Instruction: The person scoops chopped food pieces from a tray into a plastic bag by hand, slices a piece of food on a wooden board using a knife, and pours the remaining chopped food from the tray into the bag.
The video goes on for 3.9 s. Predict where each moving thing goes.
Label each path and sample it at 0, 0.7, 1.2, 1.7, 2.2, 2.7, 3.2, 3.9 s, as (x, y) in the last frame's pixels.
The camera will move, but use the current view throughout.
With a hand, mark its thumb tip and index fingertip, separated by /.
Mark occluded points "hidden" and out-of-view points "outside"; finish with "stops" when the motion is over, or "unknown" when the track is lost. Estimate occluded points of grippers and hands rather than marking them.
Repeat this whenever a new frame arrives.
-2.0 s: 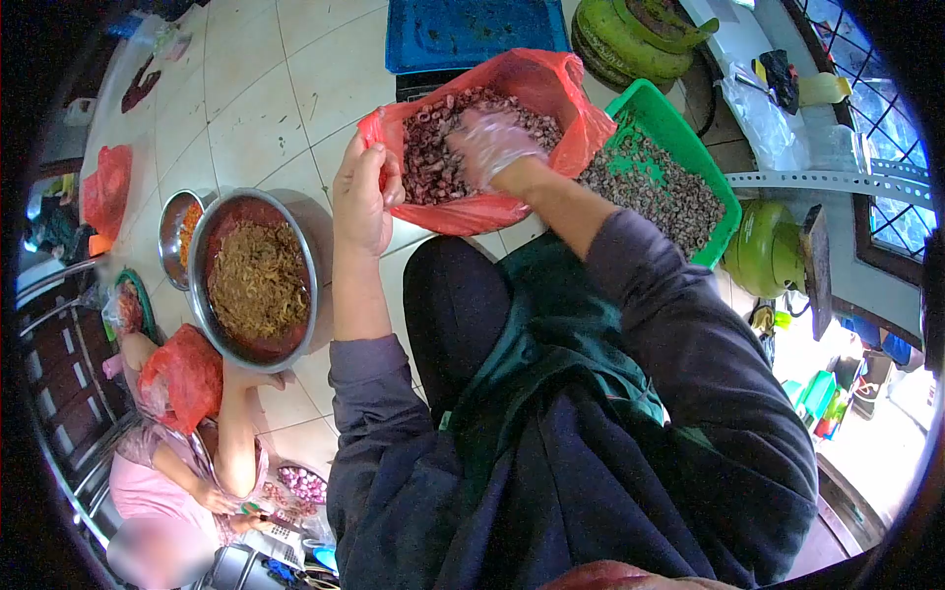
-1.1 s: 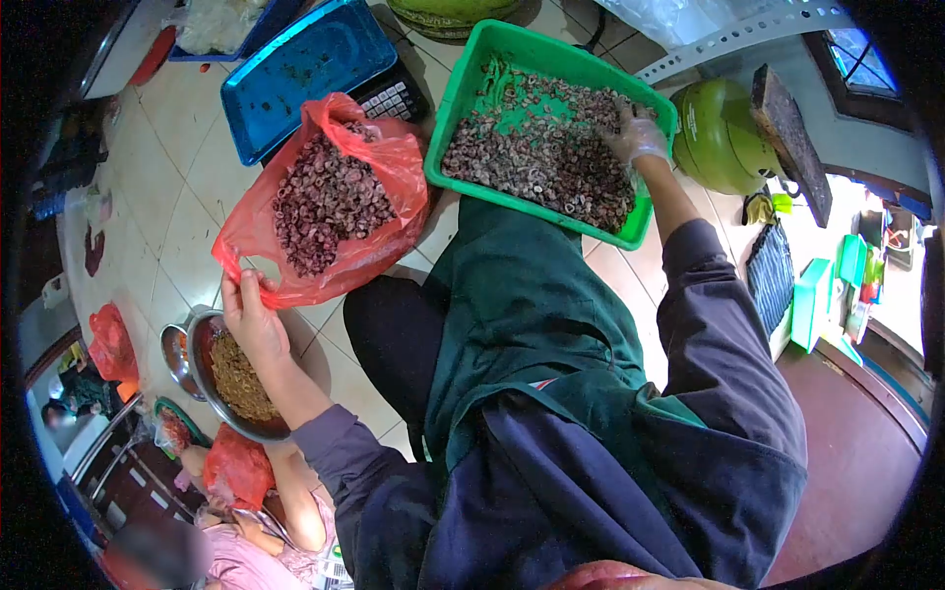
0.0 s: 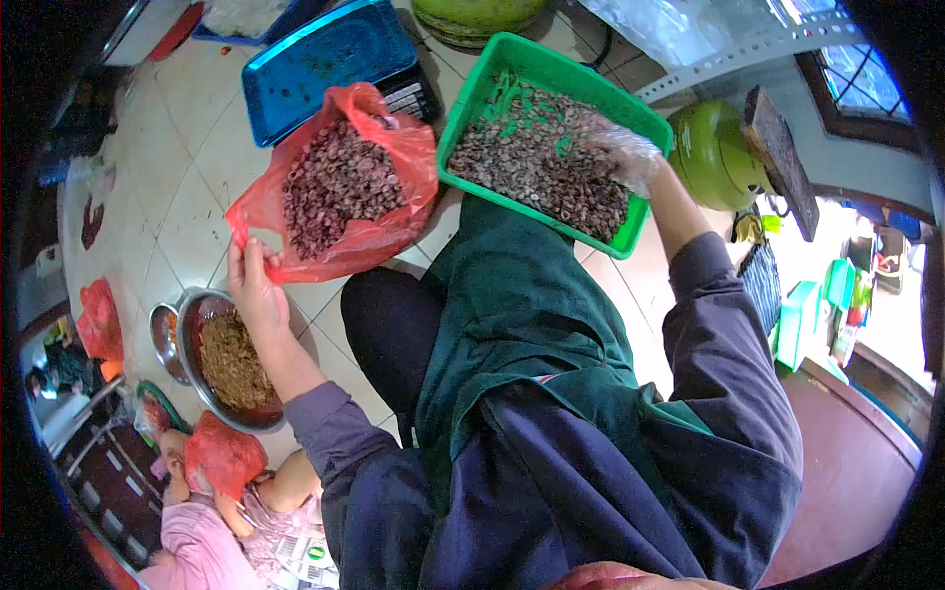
chopped purplish food pieces: (543, 162) (432, 153) (432, 153) (543, 142) (534, 161) (406, 175) (406, 175) (539, 160)
left hand: (253, 239)/(247, 219) (243, 233)/(235, 210) (246, 242)/(232, 224) (256, 236)/(245, 219) (253, 227)/(255, 220) (250, 222)/(241, 202) (245, 230)/(240, 210) (354, 234)/(345, 225)
right hand: (587, 150)/(580, 130) (300, 206)/(287, 176) (467, 100)/(458, 95) (495, 194)/(489, 158) (525, 155)/(517, 136) (369, 98)/(362, 76) (333, 223)/(324, 216) (563, 115)/(564, 100)

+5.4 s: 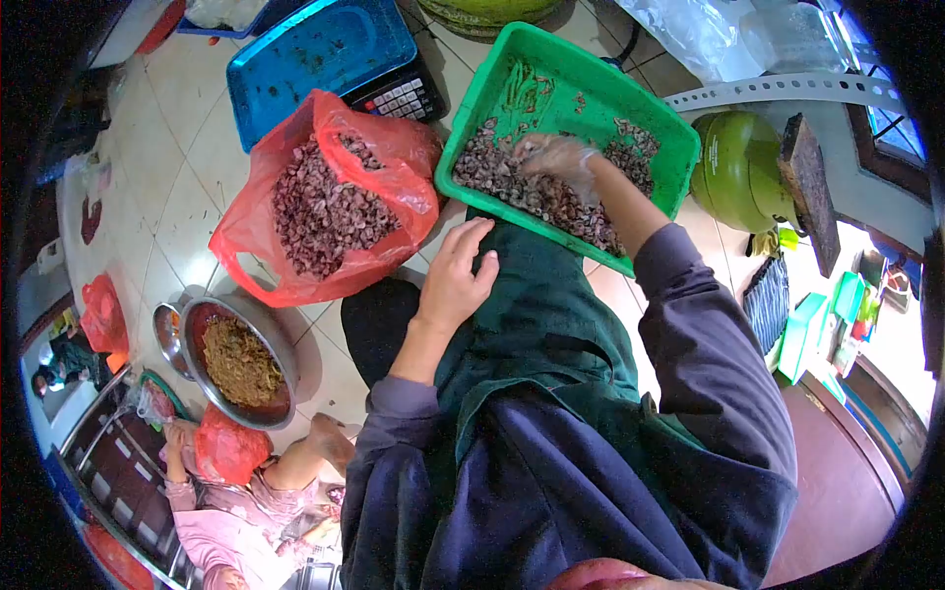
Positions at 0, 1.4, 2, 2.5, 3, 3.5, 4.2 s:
red plastic bag: (328, 202) (328, 202) (328, 202) (328, 202) (328, 207) (303, 228) (301, 232)
chopped purplish food pieces: (549, 184) (573, 219) (552, 174) (548, 184) (531, 199) stops
left hand: (492, 255)/(487, 225) (247, 275)/(194, 285) (503, 220)/(470, 186) (487, 257)/(477, 216) (241, 243)/(199, 251) (219, 268)/(183, 254) (257, 289)/(217, 288)
right hand: (523, 176)/(515, 156) (369, 225)/(350, 202) (543, 194)/(548, 150) (550, 168)/(540, 148) (463, 138)/(429, 103) (305, 259)/(282, 234) (362, 236)/(332, 221)

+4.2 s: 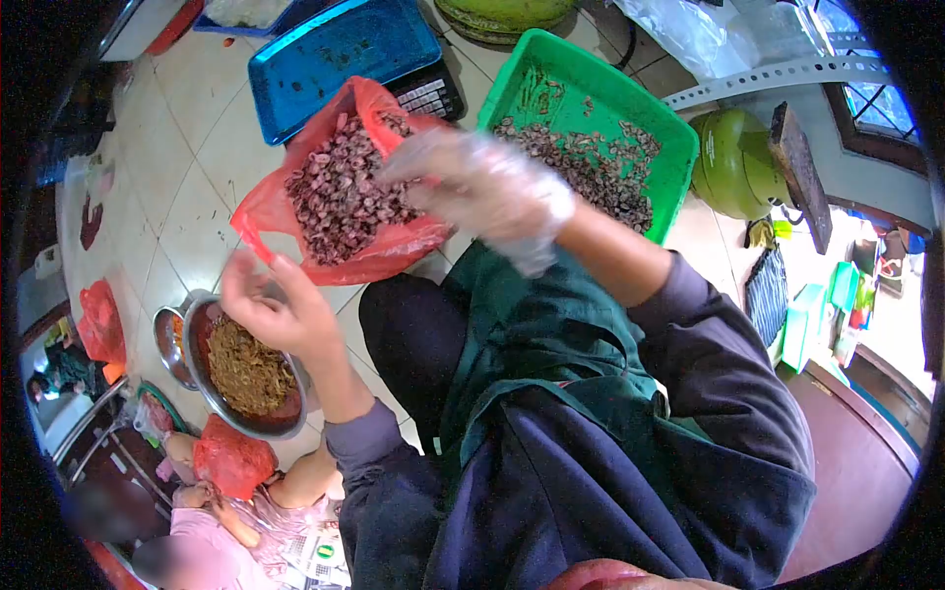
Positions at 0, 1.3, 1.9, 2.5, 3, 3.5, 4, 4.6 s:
green plastic tray: (586, 136) (586, 136) (586, 136) (586, 136) (598, 135) (606, 136) (610, 145) (521, 165)
chopped purplish food pieces: (588, 168) (588, 168) (588, 168) (588, 168) (559, 180) (569, 171) (576, 173) (478, 180)
left hand: (295, 252)/(250, 248) (322, 236)/(282, 224) (249, 235)/(206, 228) (281, 243)/(235, 241) (515, 177)/(506, 179) (522, 192)/(520, 188) (526, 207)/(527, 204) (313, 287)/(293, 230)
right hand: (419, 191)/(390, 175) (561, 120)/(546, 107) (301, 221)/(283, 203) (405, 182)/(385, 166) (599, 171)/(612, 165) (645, 176)/(652, 157) (671, 214)/(672, 207) (736, 213)/(732, 178)

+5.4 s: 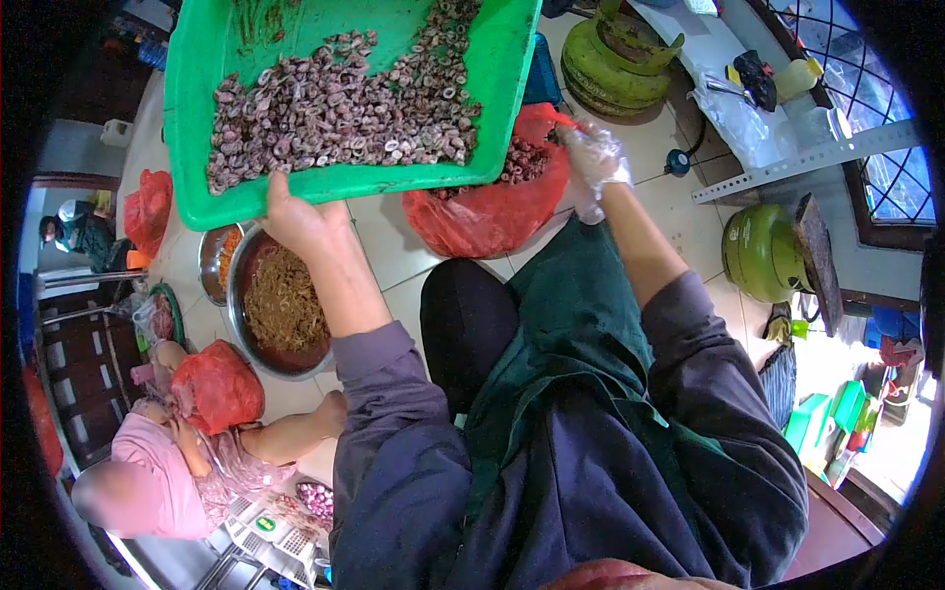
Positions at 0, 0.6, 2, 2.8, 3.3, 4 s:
green plastic tray: (347, 86) (332, 103) (329, 112) stops
red plastic bag: (490, 189) (437, 186) stops
chopped purplish food pieces: (347, 115) (325, 119) (317, 126) (331, 127) (316, 126) (335, 129)
left hand: (275, 172)/(265, 163) (290, 176)/(266, 175) (297, 167)/(262, 171) stops
right hand: (556, 134)/(564, 125) (460, 90)/(464, 53) (487, 176)/(476, 170) (448, 177)/(435, 149) (464, 154)/(454, 130) (455, 174)/(445, 153)

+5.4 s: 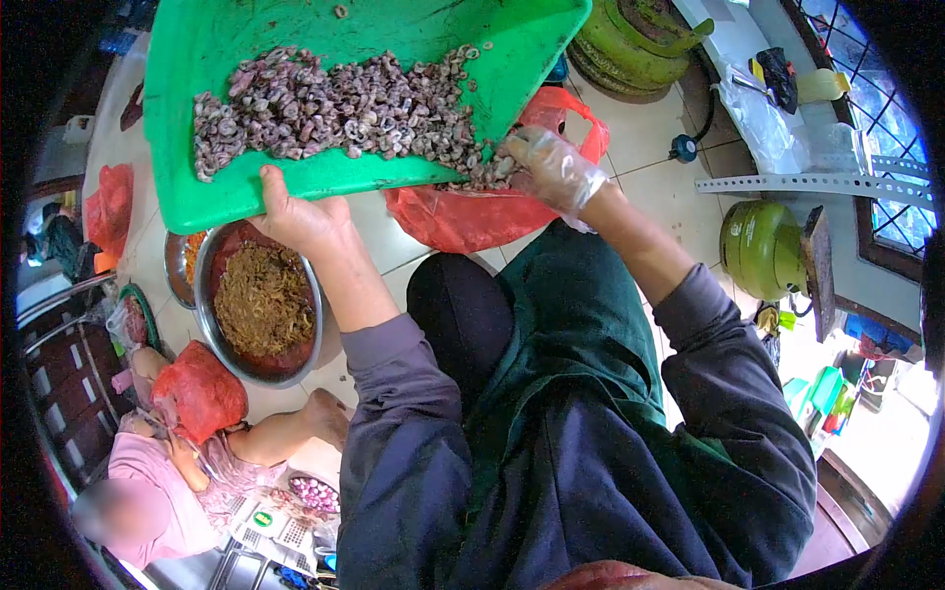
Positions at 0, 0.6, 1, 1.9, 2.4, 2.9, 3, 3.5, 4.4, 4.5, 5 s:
green plastic tray: (347, 86) (317, 80) (327, 78) (318, 76) (326, 74) (333, 81) (331, 79) (338, 79) (333, 82) (334, 83) (347, 82)
chopped purplish food pieces: (337, 109) (331, 97) (311, 99) (332, 89) (308, 95) (319, 102) (321, 101) (324, 101) (332, 104) stops
left hand: (274, 161)/(232, 163) (256, 170)/(224, 160) (267, 165)/(222, 162) (260, 161)/(221, 158) (261, 165)/(216, 161) (265, 157)/(214, 155) stops
right hand: (520, 175)/(503, 147) (502, 177)/(484, 155) (429, 130)/(417, 90) (489, 174)/(471, 152) (427, 121)/(429, 85) (484, 166)/(468, 159) (498, 173)/(483, 162) (442, 116)/(443, 83) (509, 185)/(496, 167) (500, 158)/(485, 137) (449, 146)/(443, 103)

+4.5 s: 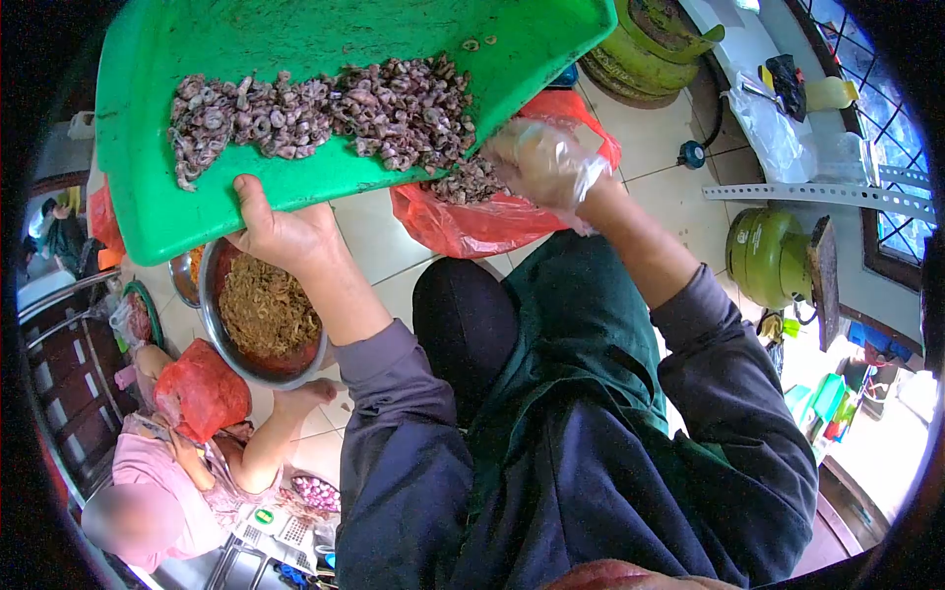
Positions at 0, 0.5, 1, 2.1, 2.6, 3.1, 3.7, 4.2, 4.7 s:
green plastic tray: (325, 91) (338, 90) (343, 79) (333, 86) (338, 85) (344, 74) (343, 80) stops
chopped purplish food pieces: (325, 115) (328, 115) (339, 112) (325, 102) (334, 104) (340, 97) (341, 99) (350, 98) (359, 95)
left hand: (250, 169)/(198, 160) (257, 165)/(206, 160) (258, 154)/(214, 147) (256, 162)/(208, 145) (259, 154)/(210, 144) (260, 154)/(208, 143) (259, 154)/(206, 149) stops
right hand: (501, 167)/(486, 144) (448, 155)/(442, 109) (511, 188)/(490, 161) (439, 134)/(424, 94) (488, 185)/(468, 156) (478, 160)/(448, 121) (490, 180)/(467, 160) (565, 156)/(555, 128) (504, 212)/(481, 165)

